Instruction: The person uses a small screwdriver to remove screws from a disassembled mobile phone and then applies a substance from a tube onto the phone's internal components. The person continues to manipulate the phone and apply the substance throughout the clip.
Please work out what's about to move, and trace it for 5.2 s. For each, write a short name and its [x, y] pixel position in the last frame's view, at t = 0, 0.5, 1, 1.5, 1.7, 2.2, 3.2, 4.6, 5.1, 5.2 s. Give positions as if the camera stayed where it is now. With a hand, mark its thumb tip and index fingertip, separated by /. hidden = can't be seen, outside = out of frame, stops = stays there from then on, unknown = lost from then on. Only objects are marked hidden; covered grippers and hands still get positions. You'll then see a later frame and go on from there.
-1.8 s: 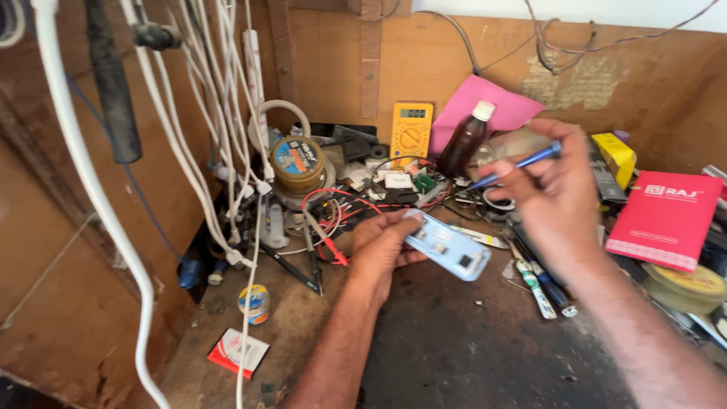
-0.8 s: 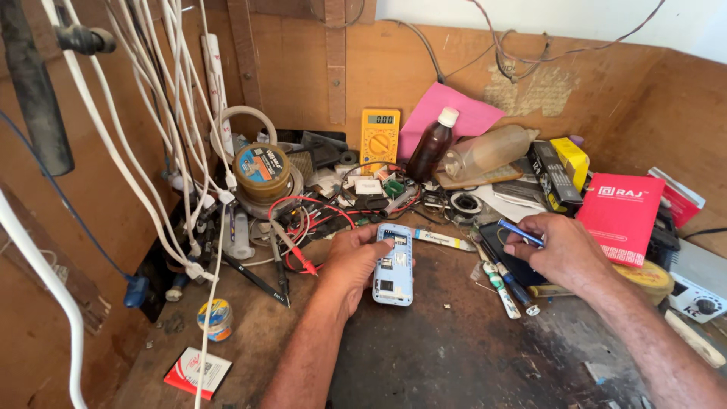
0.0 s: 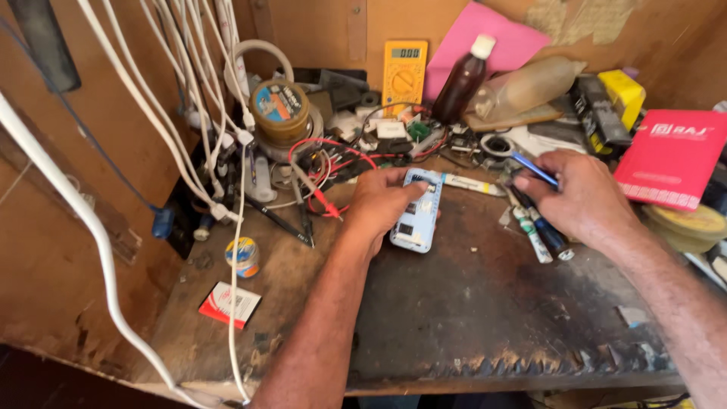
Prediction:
light blue mobile phone: [417, 210] [411, 226] [413, 226] [411, 228] [411, 229] [412, 224] [408, 218] stops
small blue screwdriver: [538, 173] [464, 165] [442, 160] [436, 168] [437, 168] [449, 147] [459, 140] [449, 152] stops
left hand: [424, 186]/[429, 180] [426, 204]/[429, 193] [426, 206]/[428, 194] [425, 207]/[429, 195] [425, 207]/[430, 196] [424, 200]/[427, 194] [418, 192]/[422, 181] [419, 193]/[423, 181] [420, 194]/[424, 165] [419, 193]/[426, 166]
right hand: [519, 186]/[531, 179] [452, 172]/[448, 177] [433, 172]/[431, 173] [424, 178]/[422, 178] [424, 179]/[420, 176] [437, 161]/[424, 160] [458, 140]/[470, 100] [447, 149]/[456, 116] stops

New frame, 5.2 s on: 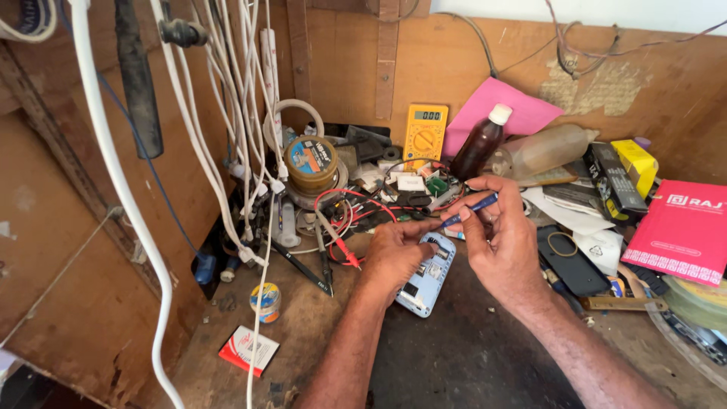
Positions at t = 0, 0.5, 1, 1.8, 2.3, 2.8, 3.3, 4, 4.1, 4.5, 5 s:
light blue mobile phone: [426, 275] [425, 276] [426, 276] [425, 275] [426, 274] [428, 274] [427, 275] [427, 276] [430, 272] [432, 261] [429, 283]
small blue screwdriver: [466, 212] [479, 210] [487, 207] [493, 205] [487, 204] [472, 211] [472, 214] [457, 209] [460, 206] [462, 198] [458, 220]
left hand: [438, 250]/[445, 223] [435, 249]/[442, 227] [435, 249]/[443, 227] [435, 249]/[441, 224] [436, 249]/[440, 238] [437, 249]/[441, 237] [436, 249]/[440, 236] [434, 249]/[440, 238] [434, 245]/[437, 233] [441, 240]/[444, 228] [438, 261]/[441, 250]
right hand: [464, 210]/[472, 183] [477, 208]/[487, 177] [485, 204]/[499, 176] [490, 203]/[505, 176] [485, 202]/[502, 174] [470, 208]/[483, 180] [471, 210]/[484, 182] [447, 209]/[459, 195] [444, 209]/[454, 194] [451, 199]/[463, 178] [441, 222]/[455, 199]

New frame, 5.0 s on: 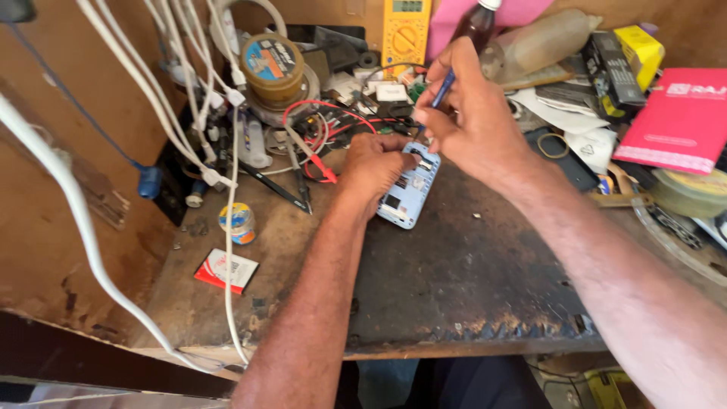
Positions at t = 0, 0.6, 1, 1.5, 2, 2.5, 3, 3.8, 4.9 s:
light blue mobile phone: [409, 185] [410, 185] [410, 186] [411, 185] [410, 186] [412, 186] [410, 184] [408, 183] [445, 128]
small blue screwdriver: [437, 100] [439, 100] [439, 98] [438, 93] [434, 94] [436, 94] [435, 96] [445, 90] [497, 181]
left hand: [417, 160]/[421, 149] [420, 159]/[424, 147] [419, 158]/[424, 147] [420, 159]/[423, 148] [419, 158]/[422, 148] [421, 161]/[425, 149] [420, 160]/[423, 151] [416, 155]/[423, 146] [408, 105]/[422, 110]
right hand: [418, 106]/[433, 72] [423, 109]/[443, 78] [421, 105]/[444, 70] [421, 105]/[434, 71] [425, 110]/[429, 70] [421, 109]/[430, 71] [423, 108]/[432, 73] [425, 96]/[454, 59] [486, 124]/[487, 139]

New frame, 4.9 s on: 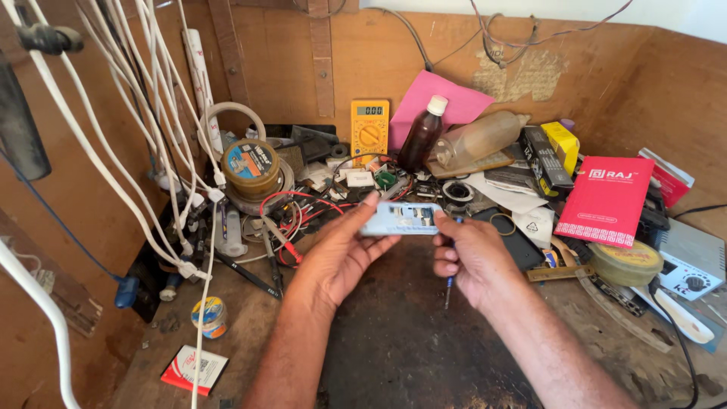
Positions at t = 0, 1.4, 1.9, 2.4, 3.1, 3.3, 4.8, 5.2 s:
light blue mobile phone: [401, 219] [381, 230] [376, 228] [353, 220] [359, 222] [361, 222] [366, 231] [355, 224]
small blue screwdriver: [452, 264] [504, 221] [495, 208] [450, 232] [432, 245] [430, 248] [405, 201] [423, 200]
left hand: [367, 203]/[380, 204] [372, 219]/[373, 213] [367, 218]/[369, 212] [343, 208]/[339, 204] [352, 213]/[348, 208] [353, 213]/[349, 208] [362, 223]/[361, 212] [343, 201]/[356, 200]
right hand: [436, 214]/[439, 227] [491, 232]/[497, 219] [478, 223]/[490, 219] [437, 242]/[440, 234] [417, 259]/[429, 251] [419, 257]/[433, 255] [387, 204]/[384, 213] [403, 205]/[402, 220]

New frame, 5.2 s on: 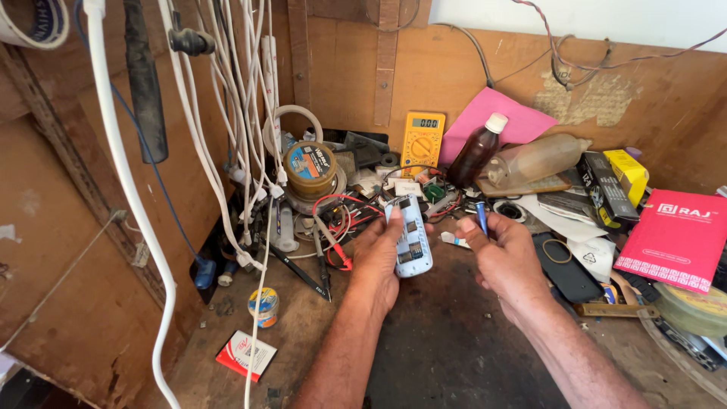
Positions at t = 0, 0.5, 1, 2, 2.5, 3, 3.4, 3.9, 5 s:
light blue mobile phone: [409, 236] [436, 255] [433, 261] [435, 256] [427, 250] stops
small blue screwdriver: [483, 220] [468, 210] [448, 225] [463, 205] [466, 209] [453, 227] stops
left hand: [401, 213]/[412, 213] [429, 253]/[404, 212] [435, 254]/[395, 208] [427, 253]/[406, 217] [420, 246]/[415, 232] stops
right hand: [462, 223]/[459, 238] [450, 219]/[448, 222] [437, 236]/[437, 236] [451, 212]/[447, 215] [465, 210]/[462, 200] [461, 223]/[460, 211] [457, 225]/[456, 216] [459, 222]/[458, 213] [458, 226]/[458, 219]

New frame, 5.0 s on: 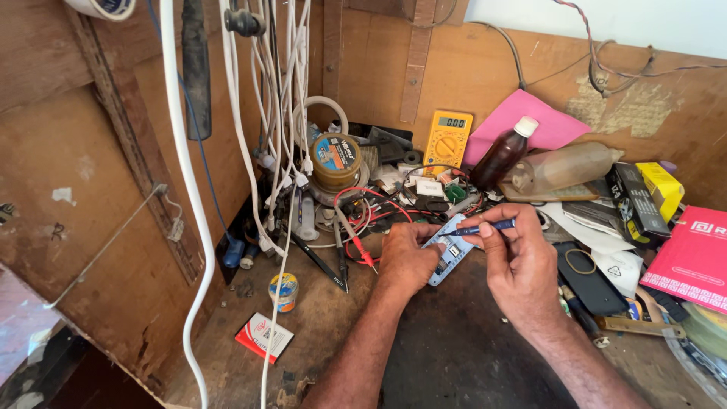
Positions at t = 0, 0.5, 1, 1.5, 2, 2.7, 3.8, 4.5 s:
small blue screwdriver: [477, 228] [468, 224] [479, 218] [501, 225] [484, 229] [474, 226] stops
left hand: [440, 246]/[439, 231] [441, 247]/[440, 232] [442, 246]/[445, 223] [444, 249]/[436, 216] stops
right hand: [486, 227]/[486, 219] [470, 216]/[480, 214] [483, 207]/[489, 204] [508, 212]/[510, 212] [490, 222]/[492, 217] [475, 220]/[482, 217] [488, 220]/[490, 217] [477, 219]/[484, 216]

